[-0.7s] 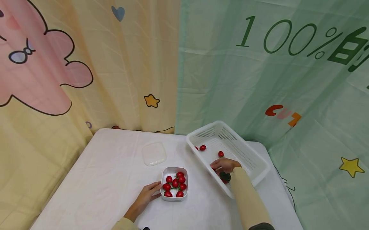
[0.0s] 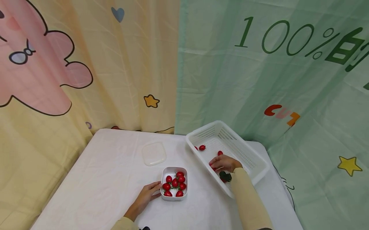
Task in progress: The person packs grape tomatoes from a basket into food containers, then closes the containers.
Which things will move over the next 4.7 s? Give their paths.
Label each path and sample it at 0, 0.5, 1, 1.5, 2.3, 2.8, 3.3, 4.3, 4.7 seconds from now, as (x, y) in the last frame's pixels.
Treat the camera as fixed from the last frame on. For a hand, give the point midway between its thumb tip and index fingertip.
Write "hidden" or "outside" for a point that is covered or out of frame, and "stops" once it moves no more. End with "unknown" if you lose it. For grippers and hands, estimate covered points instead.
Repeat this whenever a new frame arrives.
red grape tomato: (212, 166) (212, 165) (211, 163) (209, 162) (195, 167) (182, 177) (175, 189) stops
right hand: (209, 167) (209, 165) (209, 162) (206, 160) (192, 166) (180, 177) (176, 184) (208, 166) (217, 164)

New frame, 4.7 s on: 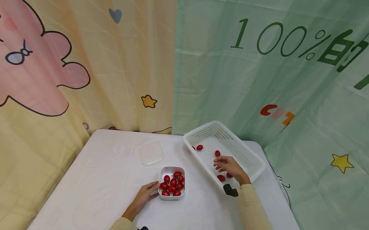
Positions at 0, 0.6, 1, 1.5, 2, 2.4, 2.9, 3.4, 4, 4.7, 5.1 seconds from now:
red grape tomato: (221, 178) (221, 178) (221, 178) (220, 178) (220, 179) (219, 178) (215, 171) (213, 169) (211, 165) (201, 161) (191, 163)
right hand: (214, 163) (218, 167) (220, 172) (219, 176) (216, 178) (215, 179) (213, 175) (211, 170) (210, 165) (199, 162) (188, 163)

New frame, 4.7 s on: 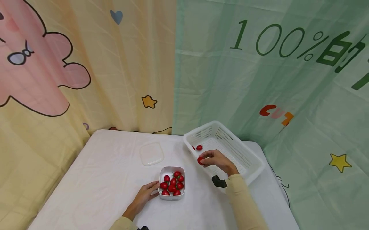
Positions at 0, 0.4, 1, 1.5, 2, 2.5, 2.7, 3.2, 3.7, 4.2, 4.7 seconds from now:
red grape tomato: (201, 160) (191, 163) (181, 167) (172, 172) stops
right hand: (199, 161) (188, 163) (177, 167) (174, 169) (181, 163) (194, 157) (199, 156) (212, 155) (223, 161) (226, 167) (224, 172)

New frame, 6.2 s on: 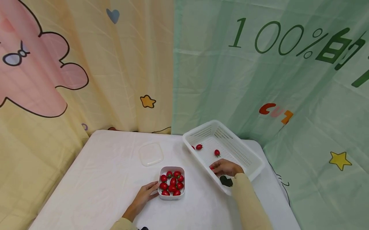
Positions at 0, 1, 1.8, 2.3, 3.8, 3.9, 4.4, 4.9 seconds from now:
red grape tomato: (213, 169) (208, 160) (192, 162) (181, 168) (168, 181) stops
right hand: (210, 173) (205, 162) (188, 164) (177, 169) (182, 164) (185, 162) (198, 156) (209, 155)

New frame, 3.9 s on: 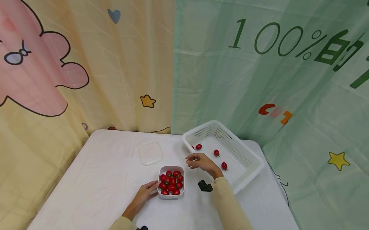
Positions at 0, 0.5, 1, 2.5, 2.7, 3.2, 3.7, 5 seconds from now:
red grape tomato: (224, 166) (224, 166) (224, 166) (221, 169) (220, 170) (216, 173) (215, 172) (210, 164)
right hand: (185, 162) (197, 156) (209, 155) (220, 165) (219, 167) (213, 170) (212, 175) (209, 166)

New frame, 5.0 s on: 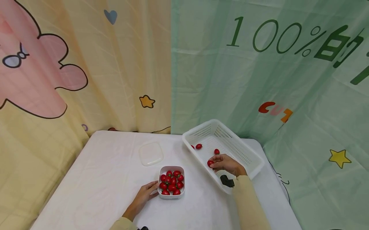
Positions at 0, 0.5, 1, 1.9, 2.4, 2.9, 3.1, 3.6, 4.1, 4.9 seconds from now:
red grape tomato: (210, 164) (207, 165) (195, 168) (179, 186) (178, 190) stops
red grape tomato: (217, 151) (217, 151) (217, 151) (217, 151) (217, 151) (217, 151) (217, 151) (217, 151) (216, 152) (211, 160)
right hand: (209, 166) (205, 167) (192, 171) (178, 186) (185, 172) (196, 160) (202, 156) (213, 149) (217, 150) (211, 158)

